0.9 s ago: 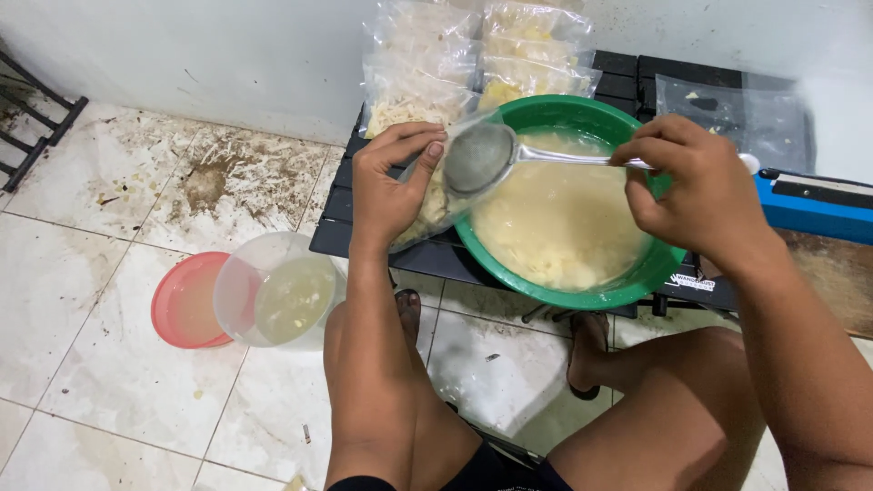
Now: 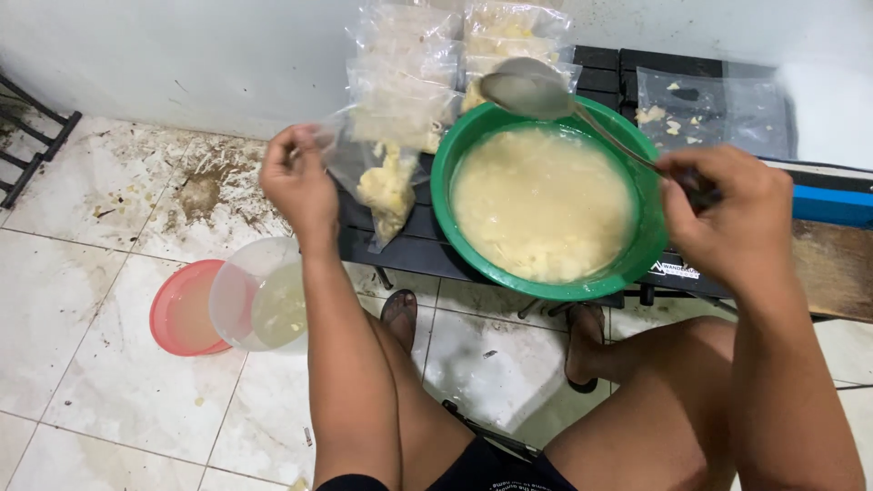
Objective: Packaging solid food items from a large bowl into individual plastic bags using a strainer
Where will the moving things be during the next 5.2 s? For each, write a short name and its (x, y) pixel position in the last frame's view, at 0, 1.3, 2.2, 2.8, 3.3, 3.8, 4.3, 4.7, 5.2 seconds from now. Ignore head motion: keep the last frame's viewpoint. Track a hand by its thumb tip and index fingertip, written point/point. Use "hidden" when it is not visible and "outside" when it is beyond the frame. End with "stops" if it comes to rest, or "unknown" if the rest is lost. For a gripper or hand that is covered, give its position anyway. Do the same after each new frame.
metal strainer with long handle: (608, 138) (661, 228) stops
clear plastic bag of yellow food pieces: (378, 175) (548, 176) (572, 135) (571, 146) (602, 176) (618, 194) (632, 217) (565, 213) (421, 134)
left hand: (304, 133)/(311, 130) (503, 71)/outside (543, 197)/(530, 172) (544, 204)/(531, 166) (567, 189)/(554, 183) (567, 163)/(565, 153) (586, 182)/(590, 170) (491, 146)/(496, 140) (352, 46)/(357, 35)
right hand: (669, 184)/(656, 166) (593, 161)/(582, 163) (651, 195)/(666, 124) (669, 187)/(683, 125) (641, 168)/(650, 152) (685, 173)/(694, 136) (739, 137)/(784, 144) (704, 141)/(700, 117) (496, 145)/(486, 128)

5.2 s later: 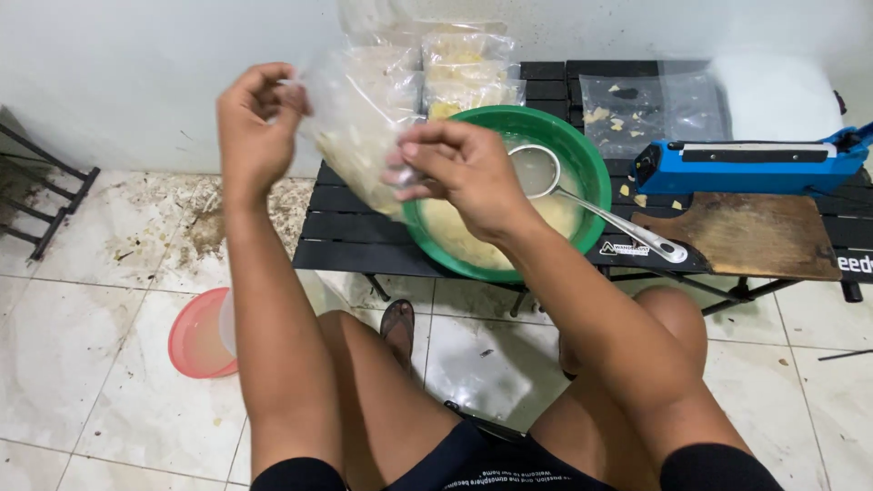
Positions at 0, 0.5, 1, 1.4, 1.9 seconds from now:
clear plastic bag of yellow food pieces: (360, 143) (377, 191) (398, 191) (382, 181) (384, 182)
left hand: (304, 82)/(306, 74) (343, 135)/(319, 115) (410, 182)/(409, 174) (372, 170)/(380, 169) (377, 172)/(381, 173)
right hand: (408, 143)/(403, 133) (413, 177)/(414, 168) (424, 178)/(424, 176) (475, 173)/(479, 170) (603, 214)/(605, 211)

